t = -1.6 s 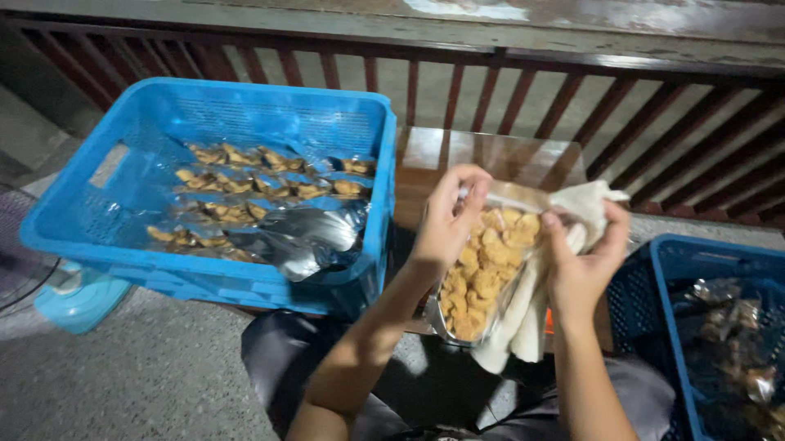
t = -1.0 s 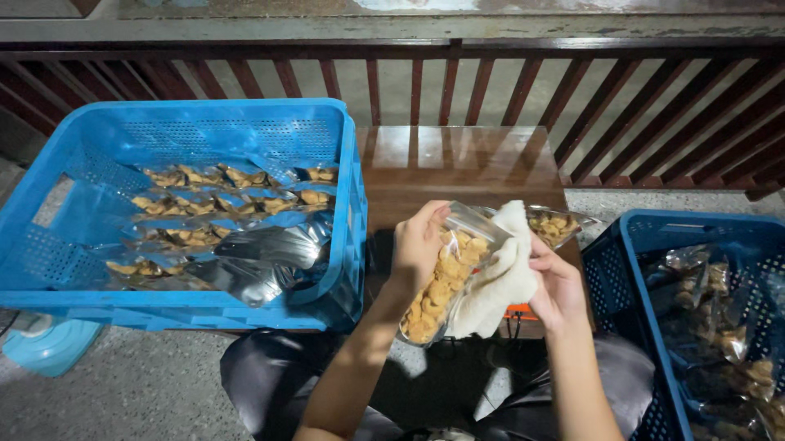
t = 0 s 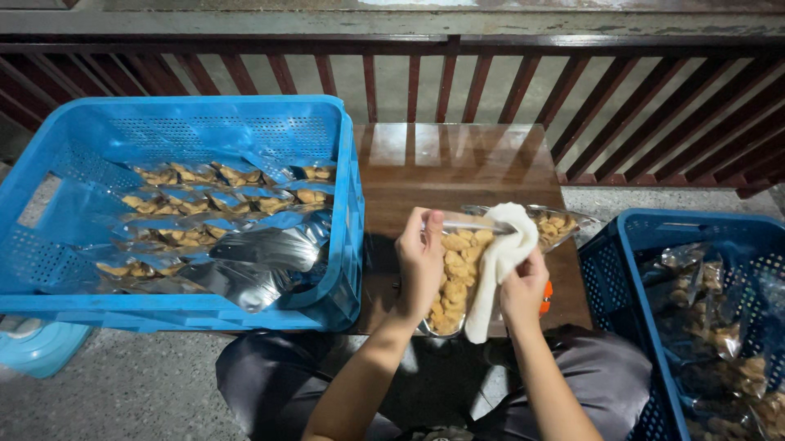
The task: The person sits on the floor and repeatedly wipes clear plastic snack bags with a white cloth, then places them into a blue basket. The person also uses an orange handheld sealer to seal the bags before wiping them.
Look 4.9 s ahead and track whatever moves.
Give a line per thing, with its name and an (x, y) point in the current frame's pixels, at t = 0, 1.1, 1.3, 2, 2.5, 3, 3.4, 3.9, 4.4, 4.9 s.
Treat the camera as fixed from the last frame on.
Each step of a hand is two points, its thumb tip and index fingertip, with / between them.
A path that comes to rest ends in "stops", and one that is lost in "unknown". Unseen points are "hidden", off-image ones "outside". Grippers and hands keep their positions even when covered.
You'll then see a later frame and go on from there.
white cloth: (503, 260) (511, 246) (514, 245) (518, 258) (469, 279) (488, 306) (459, 311) (479, 312) (493, 295) (508, 299)
clear snack bag with silver back: (460, 272) (464, 275) (467, 275) (455, 283) (433, 296) (445, 322) (426, 313) (434, 311) (447, 295) (441, 325)
left hand: (438, 212)/(439, 223) (465, 231)/(462, 228) (474, 238)/(459, 231) (443, 222)/(436, 219) (455, 220)/(445, 213) (458, 241)/(462, 237) (454, 242)/(461, 242) (452, 235)/(465, 237) (451, 233)/(451, 233) (454, 234)/(458, 234)
right hand: (502, 253)/(512, 231) (516, 243)/(520, 225) (520, 241)/(523, 224) (538, 245)/(525, 225) (470, 248)/(484, 228) (483, 259)/(461, 236) (473, 276)/(476, 257) (478, 269)/(488, 256) (518, 248)/(518, 229) (461, 248)/(465, 233)

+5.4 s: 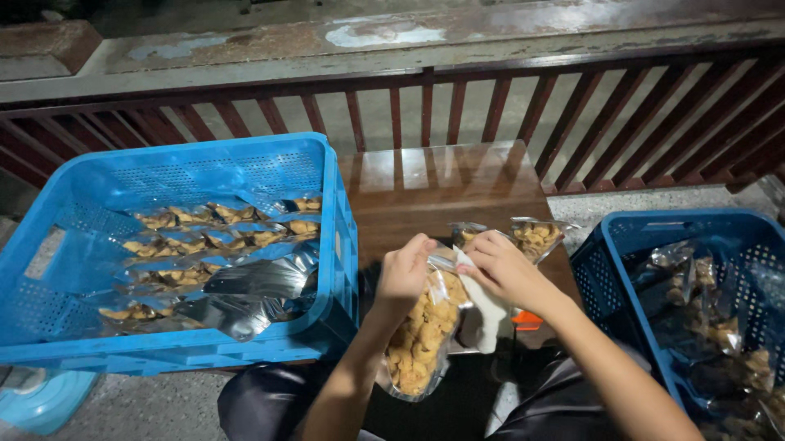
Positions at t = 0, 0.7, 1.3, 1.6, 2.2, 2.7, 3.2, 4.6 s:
white cloth: (483, 306) (497, 264) (423, 344) (431, 275) (456, 249) (431, 240) (427, 264) (416, 303)
clear snack bag with silver back: (426, 328) (451, 316) (444, 263) (432, 238) (434, 286) (423, 277) (393, 234) (417, 229)
left hand: (429, 242)/(429, 249) (425, 226)/(425, 245) (413, 209)/(392, 189) (421, 238)/(416, 208) (452, 304)/(427, 231) (439, 286)/(419, 241) (402, 246)/(404, 234) (388, 247)/(428, 236)
right hand: (460, 272)/(463, 265) (502, 236)/(494, 230) (450, 282)/(471, 246) (453, 303)/(434, 279) (472, 212)/(462, 172) (438, 236)/(433, 196) (419, 270)/(446, 226) (420, 314)/(403, 263)

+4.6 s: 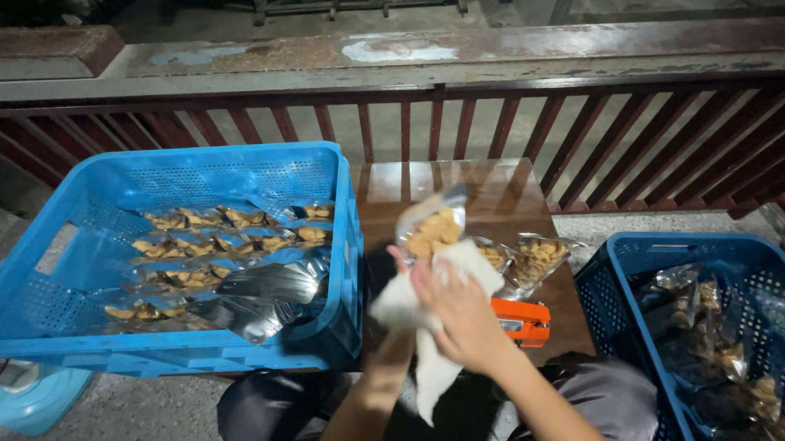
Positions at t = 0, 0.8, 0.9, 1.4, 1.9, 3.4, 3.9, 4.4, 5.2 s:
white cloth: (429, 312) (447, 318) (450, 321) (457, 309) (528, 271) (500, 262) (438, 312) (444, 302) (389, 304)
clear snack bag with silver back: (433, 239) (438, 246) (437, 246) (421, 245) (440, 242) hidden (446, 250) stops
clear snack bag with silver back: (272, 282) (272, 282) (272, 282) (272, 282) (272, 282) (272, 282) (272, 282) (277, 287) (321, 271)
left hand: (403, 256)/(441, 247) (425, 268)/(450, 249) (427, 269)/(452, 257) (385, 230)/(412, 212) (437, 206)/(440, 189) (470, 291)/(466, 266) (437, 274)/(451, 271) (246, 299)/(249, 266) (292, 259)/(296, 249)
right hand: (432, 324)/(418, 272) (438, 262)/(464, 217) (438, 262)/(467, 217) (467, 291)/(468, 264) (490, 213)/(492, 193) (555, 228)/(541, 232) (463, 314)/(466, 301) (463, 293)/(449, 255) (425, 316)/(389, 271)

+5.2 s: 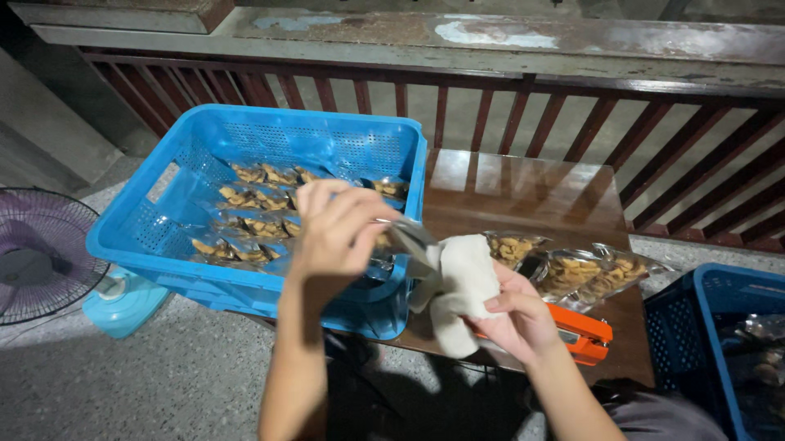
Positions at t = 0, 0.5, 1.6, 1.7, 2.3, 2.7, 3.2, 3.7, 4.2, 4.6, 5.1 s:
white cloth: (459, 288) (519, 296) (587, 303) (576, 306) (530, 318) (544, 315) (550, 315) (549, 325) (552, 327) (597, 294) (533, 296)
clear snack bag with silver back: (399, 243) (416, 268) (536, 310) (524, 311) (491, 323) (503, 330) (500, 341) (503, 320) (508, 304) (495, 305) (489, 336)
left hand: (382, 225)/(387, 216) (536, 255)/(533, 243) (551, 262)/(540, 252) (539, 256)/(528, 249) (528, 255)/(518, 247) (545, 271)/(550, 262) (540, 270)/(550, 257) (532, 261)/(544, 261) (526, 255)/(536, 255) (509, 252)/(515, 249) (527, 264)/(528, 265)
right hand: (495, 307)/(463, 256) (548, 279)/(551, 258) (630, 287)/(613, 248) (617, 278)/(599, 244) (532, 310)/(546, 264) (559, 282)/(569, 268) (553, 298)/(543, 274) (560, 304)/(563, 288) (565, 304)/(570, 288) (678, 264)/(635, 245) (532, 282)/(554, 269)

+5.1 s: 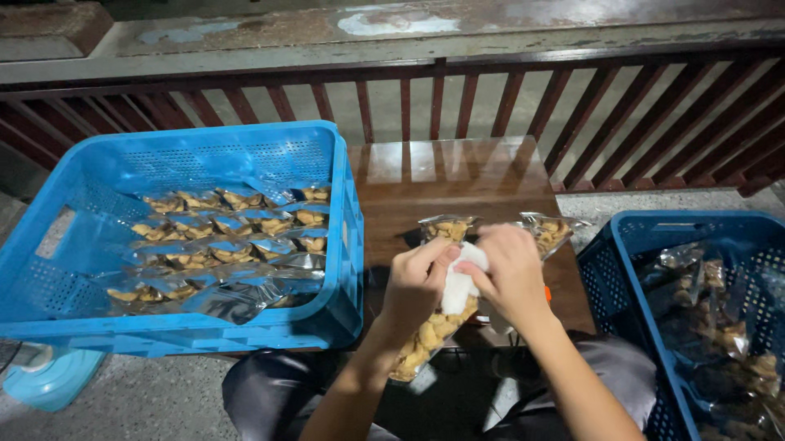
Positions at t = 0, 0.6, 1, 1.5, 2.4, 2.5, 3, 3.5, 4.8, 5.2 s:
white cloth: (464, 279) (472, 294) (484, 296) (474, 294) (463, 252) (474, 248) (459, 314) (434, 317) (488, 279) (455, 280)
clear snack bag with silver back: (432, 326) (426, 318) (453, 293) (464, 227) (447, 224) (445, 223) (420, 218) (403, 237) (423, 235) (414, 241)
left hand: (451, 249)/(453, 249) (436, 239)/(440, 245) (430, 212)/(441, 224) (470, 243)/(443, 205) (436, 260)/(439, 221) (448, 268)/(445, 225) (388, 224)/(405, 219) (361, 231)/(409, 215) (408, 215)/(423, 192) (393, 225)/(395, 209)
right hand: (460, 266)/(479, 249) (478, 281)/(484, 275) (490, 293)/(505, 272) (467, 300)/(472, 270) (442, 266)/(483, 219) (445, 262)/(482, 212) (470, 298)/(481, 268) (432, 343)/(425, 298) (444, 239)/(438, 210) (427, 245)/(433, 242)

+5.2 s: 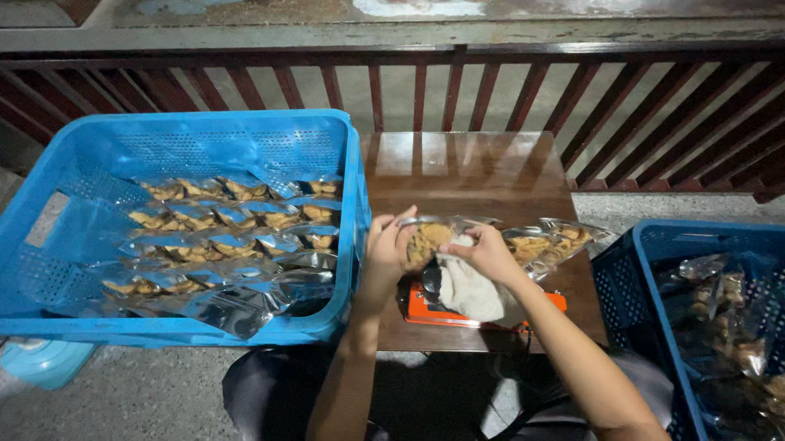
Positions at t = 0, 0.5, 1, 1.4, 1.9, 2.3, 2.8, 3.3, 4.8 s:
white cloth: (472, 288) (479, 292) (475, 277) (478, 297) (445, 367) (420, 323) (378, 334) (370, 336) (507, 294)
clear snack bag with silver back: (429, 243) (431, 228) stops
clear snack bag with silver back: (248, 307) (248, 307) (248, 307) (248, 307) (248, 307) (248, 307) (264, 302) (287, 279) (471, 288)
left hand: (411, 228)/(414, 211) (408, 217)/(413, 208) (439, 245)/(438, 238) (473, 272)/(466, 256) (402, 260)/(392, 260) (271, 324)/(238, 289) (220, 309)/(245, 297) (284, 288)/(291, 269) (497, 220)/(491, 215)
right hand: (445, 249)/(450, 246) (442, 238)/(458, 218) (469, 240)/(477, 219) (512, 276)/(501, 236) (471, 322)/(449, 310) (385, 304)/(381, 292) (409, 245)/(357, 254) (387, 303)/(385, 297) (527, 249)/(510, 226)

